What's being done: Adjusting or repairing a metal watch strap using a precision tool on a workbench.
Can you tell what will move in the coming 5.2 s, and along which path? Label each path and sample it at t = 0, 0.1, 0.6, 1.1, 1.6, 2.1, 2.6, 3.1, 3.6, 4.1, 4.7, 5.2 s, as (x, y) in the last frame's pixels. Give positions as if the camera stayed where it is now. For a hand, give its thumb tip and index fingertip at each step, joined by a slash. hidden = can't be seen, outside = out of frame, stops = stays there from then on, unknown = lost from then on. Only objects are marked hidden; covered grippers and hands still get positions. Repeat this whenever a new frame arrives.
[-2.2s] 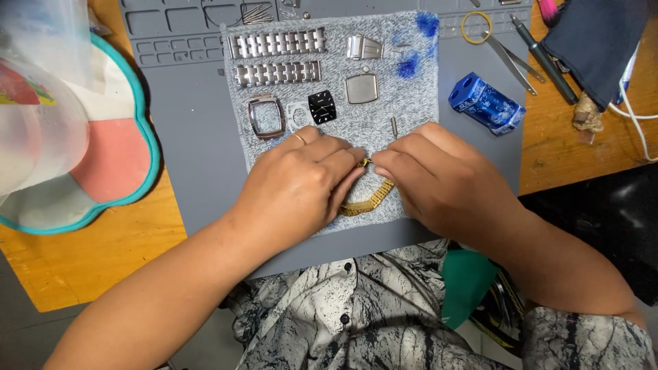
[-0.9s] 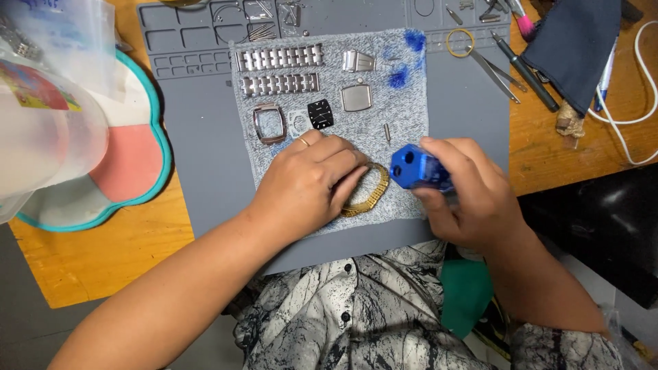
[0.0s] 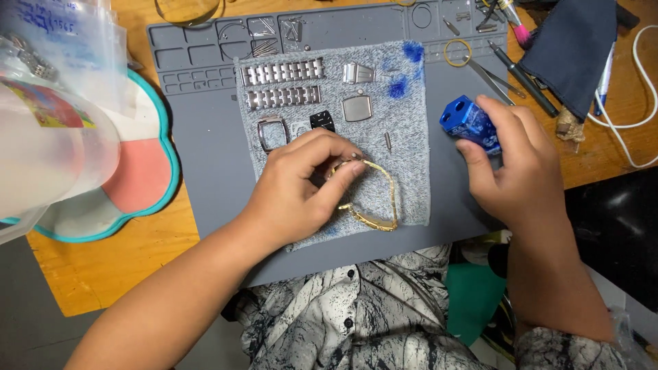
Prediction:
gold metal watch: (368, 197) (369, 196) (356, 177) (312, 146) (338, 172) (349, 178) (350, 180) stops
steel tweezers: (493, 81) (493, 81) (493, 81) (485, 70) (483, 112) (484, 198) (452, 198) (458, 190) (450, 164) (448, 160) stops
small metal pin punch bit: (355, 157) (348, 147) (338, 147) (329, 144) (320, 141) (323, 153) stops
yellow rubber band: (458, 52) (458, 52) (458, 52) (458, 52) (531, 32) (437, 67) stops
left hand: (360, 167)/(357, 160) (355, 160)/(355, 156) (346, 163)/(351, 158) (312, 147)/(308, 121) (326, 164)/(338, 140) (335, 169)/(339, 154) (337, 170)/(339, 157) (339, 168)/(337, 159) stops
right hand: (465, 140)/(480, 99) (466, 139)/(479, 102) (473, 139)/(494, 100) (496, 85)/(514, 59) (463, 121)/(479, 103) (464, 203)/(488, 184) (427, 198)/(453, 186) (427, 207)/(462, 182) (435, 168)/(459, 154) (433, 162)/(458, 158) (432, 160)/(454, 153) (429, 160)/(451, 148)

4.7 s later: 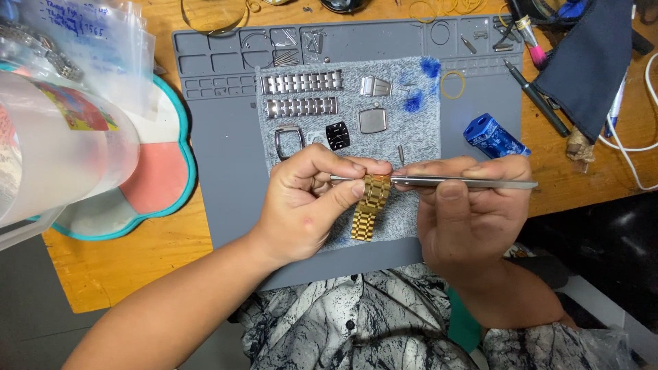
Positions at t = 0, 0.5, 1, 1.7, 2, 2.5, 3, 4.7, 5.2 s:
gold metal watch: (371, 206) (368, 201) (369, 200) (373, 208) (378, 207) (375, 224) (373, 214) stops
steel tweezers: (464, 183) (462, 180) (461, 178) (487, 175) (499, 194) (424, 214) hidden (515, 106) (515, 106)
dark gray precision screwdriver: (538, 100) (538, 100) (538, 100) (538, 100) (538, 100) (538, 100) (538, 100) (538, 100) (527, 82)
small metal pin punch bit: (342, 178) (339, 174) (339, 176) (344, 181) (371, 163) (411, 138) (445, 117) stops
left hand: (362, 185)/(354, 180) (358, 183)/(352, 176) (358, 183)/(353, 176) (365, 190)/(356, 183) (381, 201)/(376, 192) (391, 222)/(390, 170) (383, 196)/(379, 190) unknown
right hand: (450, 182)/(472, 176) (447, 182)/(469, 171) (445, 179)/(467, 169) (476, 177)/(498, 166) (494, 200)/(499, 182) (392, 215)/(382, 217) (463, 126)/(450, 114) (603, 80)/(591, 63) (530, 88)/(534, 76)

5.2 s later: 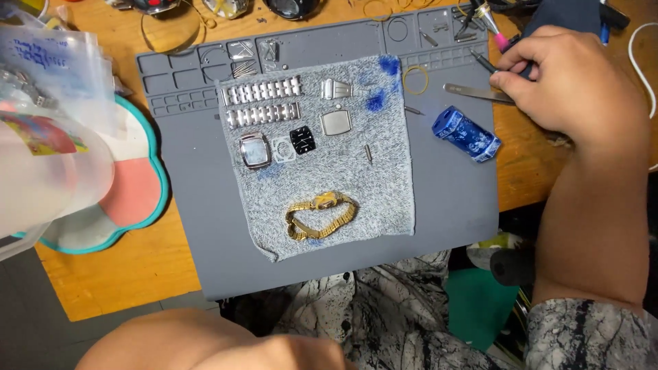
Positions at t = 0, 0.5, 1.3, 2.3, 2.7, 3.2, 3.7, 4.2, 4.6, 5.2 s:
gold metal watch: (322, 215) (322, 215) (292, 180) (298, 201) (301, 202) (305, 207) (309, 216) (304, 213) (304, 215) (305, 221)
dark gray precision screwdriver: (493, 70) (475, 88) (414, 148) (420, 174) (419, 173) (423, 167) (418, 146) (422, 174) (420, 181) (423, 192)

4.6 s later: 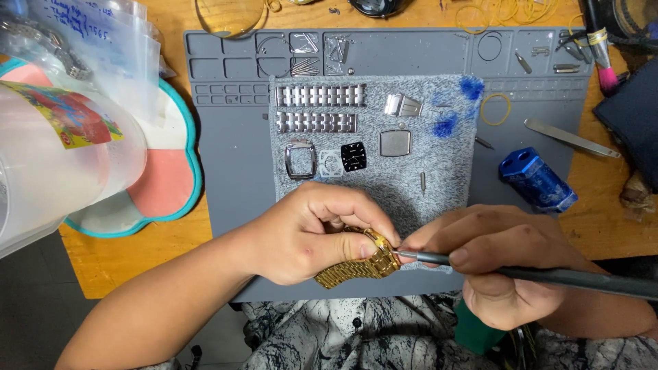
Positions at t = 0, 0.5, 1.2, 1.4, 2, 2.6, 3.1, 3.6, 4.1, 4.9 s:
gold metal watch: (362, 260) (364, 269) (360, 261) (360, 261) (362, 263) (378, 243) (378, 241) (382, 241) (379, 259) (377, 255)
dark gray precision screwdriver: (529, 274) (532, 290) (508, 312) (498, 314) (533, 295) (526, 275) (519, 285) outside (646, 156) (646, 156)
left hand: (376, 247)/(393, 238) (379, 258)/(399, 247) (376, 246)/(393, 239) (375, 246)/(392, 237) (373, 254)/(389, 242) (387, 241)/(385, 228) (381, 238)/(382, 225) (384, 246)/(382, 229) (378, 242)/(371, 234) (377, 240)/(370, 227)
right hand: (485, 257)/(456, 254) (493, 293)/(474, 274) (454, 296)/(455, 279) (476, 304)/(448, 269) (513, 299)/(488, 275) (485, 278)/(464, 258) (472, 278)/(453, 255) outside/(652, 126) (556, 171)/(550, 152) (503, 152)/(494, 140)

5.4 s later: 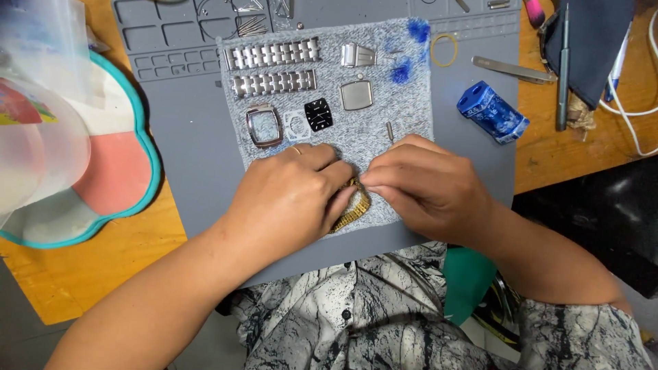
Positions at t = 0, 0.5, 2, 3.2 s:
gold metal watch: (353, 207) (351, 207) (341, 212) (287, 227)
blue hexagonal block tool: (492, 112) (492, 112) (391, 194) (498, 106)
left hand: (350, 188)/(333, 187) (349, 186)/(333, 188) (342, 193)/(347, 182) (292, 182)/(309, 173)
right hand: (376, 186)/(365, 183) (373, 189)/(363, 181) (401, 219)/(403, 167) (490, 125)/(509, 79)

